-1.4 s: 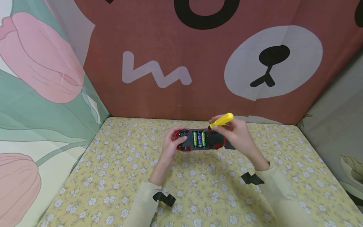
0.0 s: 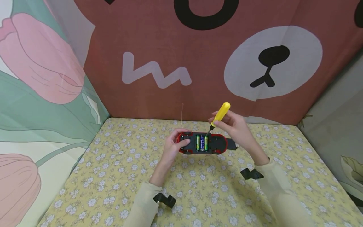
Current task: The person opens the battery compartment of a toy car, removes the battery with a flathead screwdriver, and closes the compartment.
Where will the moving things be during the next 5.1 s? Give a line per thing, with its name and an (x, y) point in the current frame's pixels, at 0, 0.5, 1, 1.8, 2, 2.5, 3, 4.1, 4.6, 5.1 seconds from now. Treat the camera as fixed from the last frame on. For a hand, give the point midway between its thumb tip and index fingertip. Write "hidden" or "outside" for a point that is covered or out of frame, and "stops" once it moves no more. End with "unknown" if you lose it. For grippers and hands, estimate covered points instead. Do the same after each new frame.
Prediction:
yellow-handled screwdriver: (217, 120) (221, 117) (224, 116) (239, 114) (242, 115) (250, 120) (259, 125) (263, 137) (263, 142) (262, 146)
right hand: (214, 119) (218, 116) (221, 114) (238, 112) (242, 113) (252, 117) (259, 120) (266, 132) (267, 136) (265, 141)

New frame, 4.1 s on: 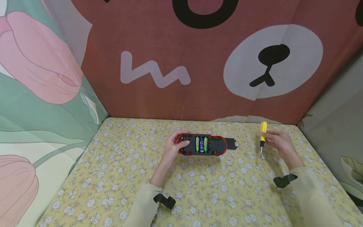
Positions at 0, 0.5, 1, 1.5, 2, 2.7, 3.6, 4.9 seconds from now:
yellow-handled screwdriver: (263, 138) (263, 143) (262, 146) (262, 149) (260, 149) stops
right hand: (265, 132) (267, 136) (265, 141) (262, 144) (261, 144) (266, 134) (258, 122) (223, 123)

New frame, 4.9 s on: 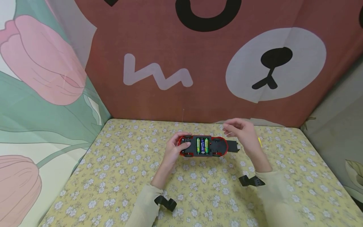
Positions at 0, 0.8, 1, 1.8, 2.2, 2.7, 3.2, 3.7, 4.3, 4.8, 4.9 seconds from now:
right hand: (225, 125) (209, 134) (206, 135) (202, 139) (202, 140) stops

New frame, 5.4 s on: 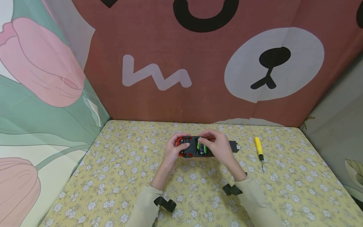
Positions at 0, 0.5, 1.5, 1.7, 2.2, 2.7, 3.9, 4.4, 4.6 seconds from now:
red toy car: (201, 146) (199, 145) (196, 144) (195, 143) (192, 143) (190, 143) (188, 142) stops
green battery: (199, 145) (204, 143) (211, 138) (214, 136) (216, 136) (219, 135) (218, 135) (217, 138) (216, 140)
purple battery: (202, 149) (200, 145) (196, 144) (195, 143) (192, 143) (190, 143) (188, 141) stops
left hand: (191, 139) (189, 138) (184, 137) (183, 137) (181, 136) (178, 137) (176, 136) stops
right hand: (201, 138) (206, 133) (213, 129) (215, 129) (217, 128) (220, 128) (220, 129) (219, 132) (218, 133)

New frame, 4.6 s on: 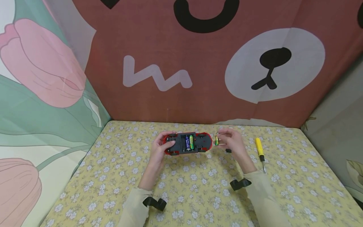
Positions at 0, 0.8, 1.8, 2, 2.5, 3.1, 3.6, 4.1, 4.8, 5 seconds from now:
green battery: (217, 141) (216, 146) (215, 150) stops
right hand: (219, 133) (218, 139) (216, 145) (216, 145) (216, 147) (216, 148) (222, 138) (222, 131) (207, 131) (201, 134)

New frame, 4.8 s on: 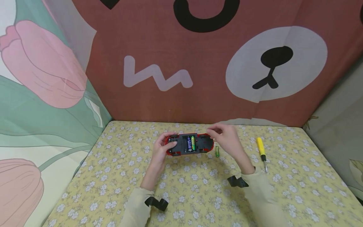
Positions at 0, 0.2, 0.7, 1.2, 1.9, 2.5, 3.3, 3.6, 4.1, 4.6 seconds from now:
right hand: (208, 131) (202, 134) (194, 141) (193, 143) stops

